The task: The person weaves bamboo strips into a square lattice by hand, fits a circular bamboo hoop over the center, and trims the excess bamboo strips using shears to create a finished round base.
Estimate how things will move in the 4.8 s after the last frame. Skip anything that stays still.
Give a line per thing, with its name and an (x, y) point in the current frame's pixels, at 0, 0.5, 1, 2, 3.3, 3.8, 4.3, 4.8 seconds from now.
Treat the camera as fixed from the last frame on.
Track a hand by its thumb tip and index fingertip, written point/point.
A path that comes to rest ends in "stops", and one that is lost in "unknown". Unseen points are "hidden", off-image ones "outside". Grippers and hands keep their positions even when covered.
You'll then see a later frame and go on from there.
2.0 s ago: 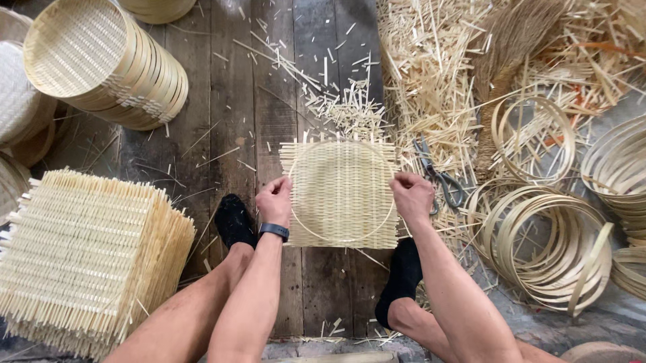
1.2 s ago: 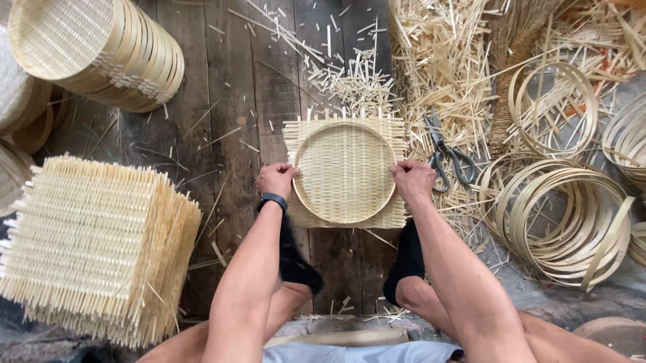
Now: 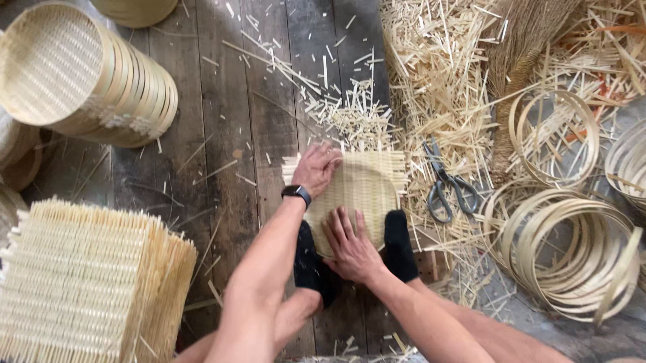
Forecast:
woven bamboo mat: (349, 200) (347, 195) (346, 195) (346, 200) (331, 211) (341, 209) (352, 203) (360, 205)
bamboo hoop: (352, 210) (347, 200) (346, 198) (348, 201) (335, 212) (345, 211) (354, 208) (361, 208)
metal shears: (445, 182) (445, 182) (445, 182) (445, 182) (424, 177) (441, 187) (415, 210) (404, 194)
round wooden mold with block handle: hidden hidden hidden hidden (335, 209) (345, 208) (354, 206) (361, 206)
left hand: (334, 159)/(338, 153) (332, 154)/(336, 149) (338, 145)/(331, 152) (298, 156)/(288, 152) (334, 261)/(332, 245) (369, 223)/(344, 172) (382, 223)/(348, 177) (388, 220)/(352, 177)
right hand: (324, 262)/(325, 220) (348, 171)/(344, 157) (349, 142)/(355, 135) (308, 155)/(324, 160) (431, 205)/(449, 191) (432, 212)/(452, 209) (420, 225)/(439, 208) (414, 205)/(440, 196)

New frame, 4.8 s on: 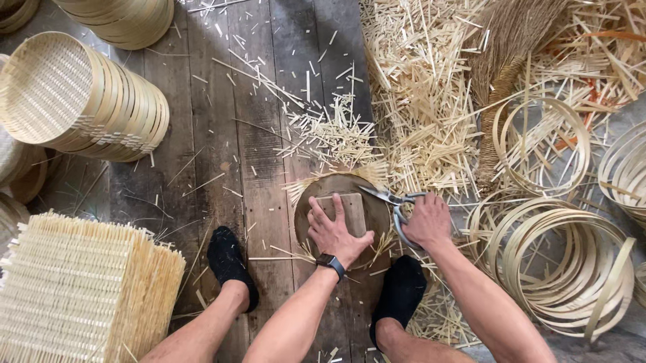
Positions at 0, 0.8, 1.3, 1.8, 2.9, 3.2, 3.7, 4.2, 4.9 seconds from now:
woven bamboo mat: (341, 219) (341, 228) (336, 230) (336, 230) (337, 233) stops
bamboo hoop: (342, 222) (341, 228) (336, 230) (336, 230) (337, 233) stops
round wooden mold with block handle: (342, 220) (341, 227) (337, 228) (337, 229) (338, 231) stops
left hand: (370, 233)/(332, 190) (348, 263)/(353, 205) (363, 247)/(333, 198) (364, 247)/(340, 197) (370, 241)/(325, 201) (369, 250)/(334, 201) (364, 250)/(336, 198) (363, 239)/(323, 199) (349, 264)/(350, 206)
right hand: (399, 216)/(426, 206) (412, 215)/(421, 202) (417, 199)/(420, 200) (418, 200)/(420, 201) (402, 211)/(413, 200) (394, 212)/(413, 201) (404, 226)/(420, 216) (398, 226)/(425, 231) (397, 216)/(410, 206)

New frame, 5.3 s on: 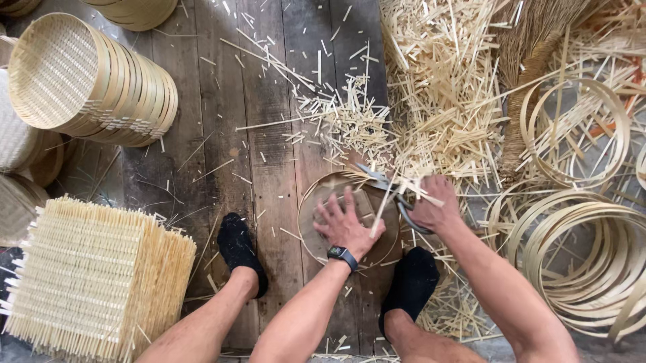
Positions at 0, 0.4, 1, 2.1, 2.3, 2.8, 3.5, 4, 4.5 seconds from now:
metal shears: (396, 189) (398, 192) (402, 193) (477, 192) (483, 126) (435, 174) stops
pile of bamboo scraps: (444, 96) (444, 96) (444, 96) (444, 96) (462, 45) (445, 48) stops
left hand: (380, 222)/(343, 186) (375, 235)/(358, 187) (357, 256)/(370, 211) (354, 258)/(372, 224) (361, 252)/(374, 217) (360, 178)/(352, 173) (314, 191)/(310, 192) (311, 204)/(309, 204) (325, 237)/(327, 236)
right hand: (405, 202)/(430, 186) (411, 201)/(432, 195) (418, 198)/(434, 202) (468, 205)/(482, 201) (467, 136)/(496, 142) (415, 205)/(426, 196) (399, 224)/(406, 221) (404, 224)/(405, 220) (395, 231)/(389, 236)

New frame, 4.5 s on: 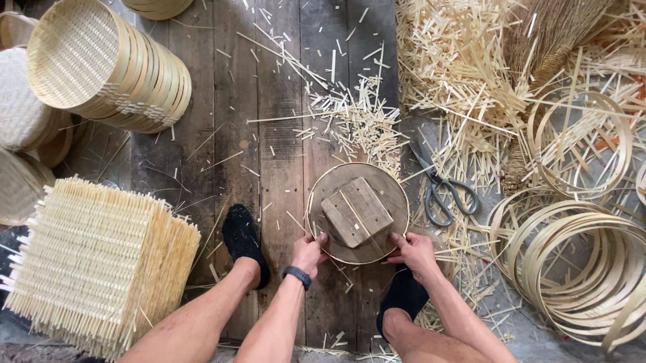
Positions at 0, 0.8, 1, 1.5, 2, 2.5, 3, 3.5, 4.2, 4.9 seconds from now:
woven bamboo mat: hidden (346, 176) (371, 171) (382, 160) (347, 171) (298, 171) (343, 202) (341, 199) (44, 28) (42, 40)
bamboo hoop: (357, 214) (349, 176) (373, 172) (382, 163) (347, 171) (298, 171) (343, 202) (341, 199) (44, 28) (42, 40)
round wooden mold with block handle: (357, 213) (357, 188) (378, 186) (385, 183) (403, 214) (364, 204) (320, 216) stops
left hand: (324, 236)/(326, 235) (330, 213)/(327, 203) (353, 207)/(348, 178) (347, 177)/(349, 158) (313, 178)/(310, 163) (232, 153)/(250, 163) (275, 166)/(296, 177) (402, 220)/(388, 193) (104, 88)/(106, 76) (82, 93)/(74, 70)
right hand: (394, 235)/(388, 240) (377, 206)/(405, 184) (378, 190)/(396, 176) (385, 186)/(377, 180) (444, 220)/(412, 204) (405, 206)/(380, 208) (411, 243)/(409, 246) (409, 239)/(409, 247) (413, 231)/(414, 234) (407, 228)/(406, 233)

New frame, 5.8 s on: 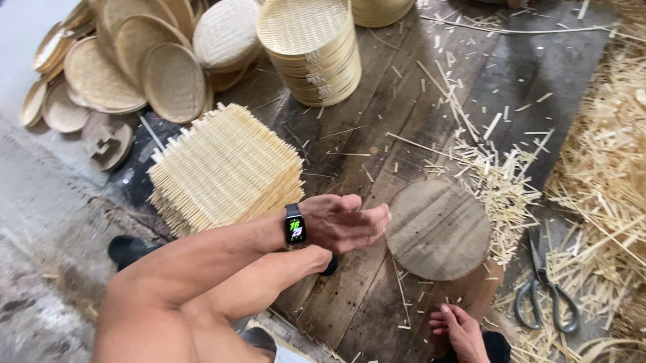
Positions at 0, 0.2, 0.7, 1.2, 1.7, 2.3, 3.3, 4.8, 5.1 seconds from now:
woven bamboo mat: (224, 166) (224, 166) (227, 160) (264, 152) (266, 157) (446, 228) (427, 239) (456, 243) (456, 243)
bamboo hoop: hidden hidden hidden hidden hidden hidden hidden (498, 335) (499, 196)
left hand: (364, 229)/(377, 221) (339, 205)/(349, 197) (254, 196)/(240, 187) (287, 208)/(270, 170) (278, 197)/(276, 169) (400, 257)/(421, 251) (398, 220)/(392, 213) (479, 195)/(463, 245) (417, 167)/(431, 184)
right hand: (443, 304)/(436, 304) (444, 303)/(436, 301) (448, 299)/(440, 300) (450, 301)/(441, 301) (453, 301)/(443, 300) (523, 269)/(500, 263) (629, 311)/(643, 316) (488, 245)/(496, 250) (615, 234)/(576, 231)

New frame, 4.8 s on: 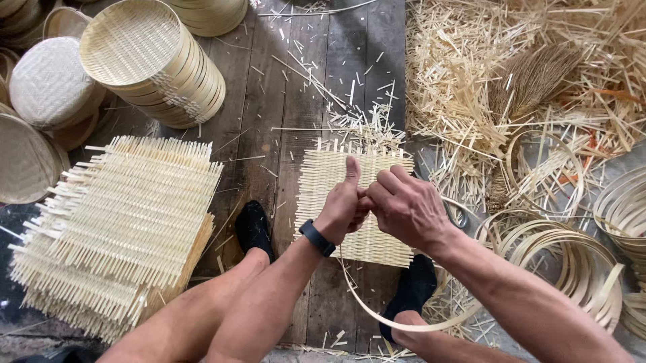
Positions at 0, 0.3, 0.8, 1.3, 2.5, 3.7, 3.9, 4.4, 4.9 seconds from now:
woven bamboo mat: (355, 205) (355, 205) (355, 205) (355, 205) (355, 205) (361, 185) stops
bamboo hoop: (409, 264) (363, 151) (364, 207) (358, 184) (362, 206) (366, 206) (368, 203) (366, 203) (363, 200)
left hand: (348, 159)/(355, 206) (289, 156)/(309, 166) (308, 150)/(305, 168) (291, 168)/(298, 183) (317, 203)/(311, 200) (356, 168)/(351, 156) (359, 160)/(361, 156) stops
right hand: (372, 197)/(379, 198) (444, 145)/(423, 154) (426, 169)/(415, 184) (428, 174)/(423, 203) (406, 204)/(414, 200) (339, 248)/(342, 208) (344, 239)/(341, 210) (341, 250)/(341, 212) (373, 171)/(370, 159)

